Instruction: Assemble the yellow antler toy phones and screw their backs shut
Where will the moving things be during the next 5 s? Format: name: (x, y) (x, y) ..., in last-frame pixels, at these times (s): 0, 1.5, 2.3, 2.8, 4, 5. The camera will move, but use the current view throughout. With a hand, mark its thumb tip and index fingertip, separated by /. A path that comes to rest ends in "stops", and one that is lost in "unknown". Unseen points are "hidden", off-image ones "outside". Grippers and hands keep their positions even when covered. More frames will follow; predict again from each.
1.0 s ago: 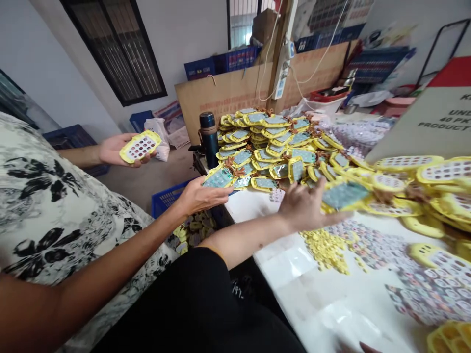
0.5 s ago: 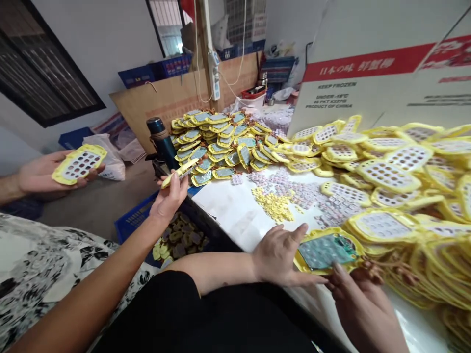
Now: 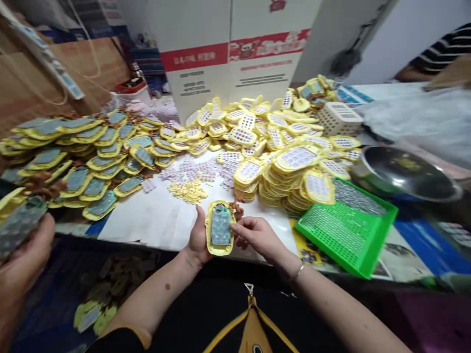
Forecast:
yellow toy phone back shell with circuit board: (220, 227) (216, 228) (231, 236) (229, 240) (231, 244) (235, 244)
brown plastic antler: hidden (255, 211) (244, 206) (242, 213) (244, 217) (246, 216)
right hand: (231, 222)/(235, 234) (254, 221)/(248, 223) (251, 218)/(247, 218) (251, 228)/(246, 226) (246, 218)/(247, 215) (245, 219)/(248, 219)

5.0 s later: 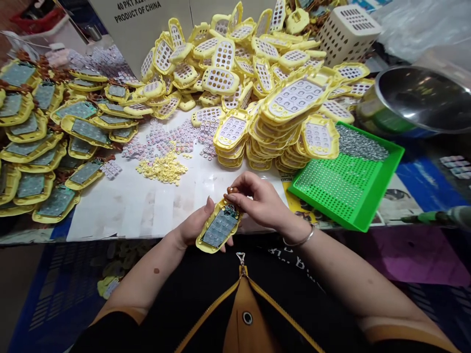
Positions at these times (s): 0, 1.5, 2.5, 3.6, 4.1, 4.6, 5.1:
yellow toy phone back shell with circuit board: (219, 227) (190, 212) (204, 205) (201, 213) (216, 198) (217, 196) (224, 204)
yellow toy phone front shell with keypad: (296, 96) (281, 118) (231, 209) (222, 206) (223, 198) (225, 196) (234, 204)
brown plastic antler: (230, 191) (182, 170) (188, 166) (203, 180) (220, 176) (221, 175) (232, 175)
brown plastic antler: (240, 204) (208, 173) (209, 166) (205, 167) (219, 166) (217, 164) (226, 167)
left hand: (210, 196)/(237, 226) (157, 186)/(215, 190) (174, 178)/(220, 181) (204, 200)/(210, 187) (236, 205)/(220, 182) (248, 207)/(218, 180) (228, 192)/(225, 176)
right hand: (227, 195)/(231, 195) (310, 145)/(284, 141) (248, 203)/(227, 193) (225, 226)/(212, 200) (214, 229)/(215, 195) (219, 226)/(215, 192) (232, 231)/(213, 203)

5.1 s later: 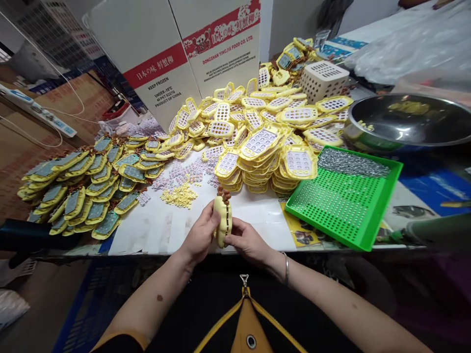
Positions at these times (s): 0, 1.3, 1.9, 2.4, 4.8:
yellow toy phone back shell with circuit board: (220, 221) (234, 221) (230, 218) (231, 219) (228, 209)
brown plastic antler: (226, 197) (238, 202) (242, 207) (237, 209) hidden
brown plastic antler: (221, 191) (216, 206) (224, 207) hidden hidden
left hand: (219, 210)/(223, 199) (228, 215)/(230, 206) (226, 219)/(227, 207) (230, 225)/(234, 211) unknown
right hand: (225, 242)/(214, 221) (243, 223)/(234, 215) (238, 220)/(238, 209) (239, 219)/(245, 203) (230, 215)/(227, 205)

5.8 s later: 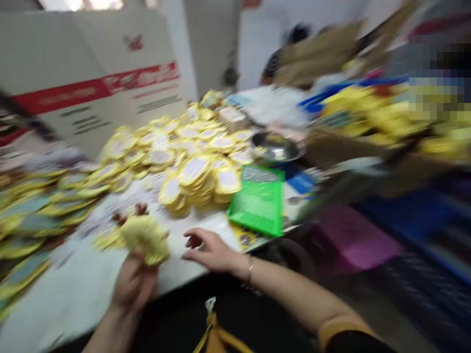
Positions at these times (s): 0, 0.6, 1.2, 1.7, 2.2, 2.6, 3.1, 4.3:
yellow toy phone back shell with circuit board: (146, 238) (150, 263) (156, 250) (226, 253) (221, 247) (221, 245) (222, 251) (222, 252)
brown plastic antler: (141, 210) (128, 236) (136, 224) (228, 223) (222, 219) (223, 218) (224, 222) (225, 224)
brown plastic antler: (119, 219) (120, 245) (129, 236) (212, 225) (207, 223) (208, 222) (210, 226) (211, 226)
grey electric screwdriver: (350, 188) (350, 188) (350, 188) (333, 187) (285, 176) (274, 178) (269, 184) (253, 207)
left hand: (145, 248)/(156, 235) (119, 253)/(146, 232) (129, 237)/(141, 230) (229, 238)/(231, 235) (225, 233)/(226, 231) (226, 234)/(227, 230) (229, 243)/(228, 235) (230, 244)/(229, 235)
right hand: (175, 264)/(179, 241) (152, 281)/(172, 276) (157, 276)/(175, 288) (314, 212)/(308, 197) (257, 195)/(256, 189) (249, 198)/(249, 191) (253, 202)/(252, 197) (235, 238)/(235, 229)

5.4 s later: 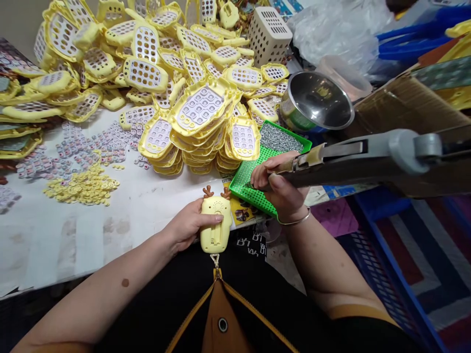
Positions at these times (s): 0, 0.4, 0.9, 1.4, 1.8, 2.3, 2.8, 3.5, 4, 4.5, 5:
yellow toy phone back shell with circuit board: (215, 224) (215, 230) (212, 233) (212, 234) (213, 231) (210, 214) (207, 210) stops
brown plastic antler: (226, 192) (223, 198) hidden hidden hidden (215, 184) (212, 179) (209, 180) (214, 181) (211, 179) (211, 178)
brown plastic antler: (208, 191) (205, 197) (205, 197) (210, 199) (215, 195) (198, 184) (195, 182) (190, 184) (197, 183) stops
grey electric screwdriver: (353, 160) (336, 230) (310, 216) (334, 246) (377, 267) (371, 172) (348, 166) (386, 280) (353, 276) (391, 192) (355, 157)
left hand: (227, 219)/(224, 205) (228, 222)/(227, 210) (229, 225)/(225, 216) (227, 227)/(224, 219) (226, 219)/(224, 211) (219, 207)/(213, 193) (213, 201)/(209, 189) stops
right hand: (270, 179)/(270, 168) (288, 253)/(270, 229) (223, 248)/(220, 230) (239, 263)/(229, 242) (294, 302)/(274, 271) (272, 184)/(273, 173) (267, 179)/(269, 170) (301, 302)/(285, 275) (241, 283)/(245, 270) (308, 203)/(302, 193) (276, 172)/(276, 165)

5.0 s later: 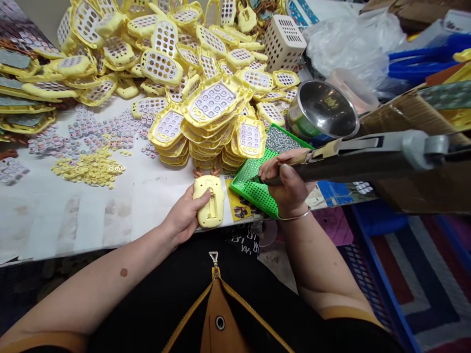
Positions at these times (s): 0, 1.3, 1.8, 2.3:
yellow toy phone back shell with circuit board: (209, 201) (210, 202) (208, 203) (174, 220)
brown plastic antler: (216, 172) (214, 175) (216, 173) (165, 175)
brown plastic antler: (198, 173) (198, 176) (196, 175) (159, 178)
grey electric screwdriver: (357, 159) (310, 264) (383, 265) outside
left hand: (214, 191)/(210, 181) (213, 194)/(210, 184) (209, 188)/(208, 184) (155, 177)/(184, 208)
right hand: (280, 167)/(281, 161) (206, 272)/(213, 259) (296, 287)/(301, 239) (221, 276)/(221, 245)

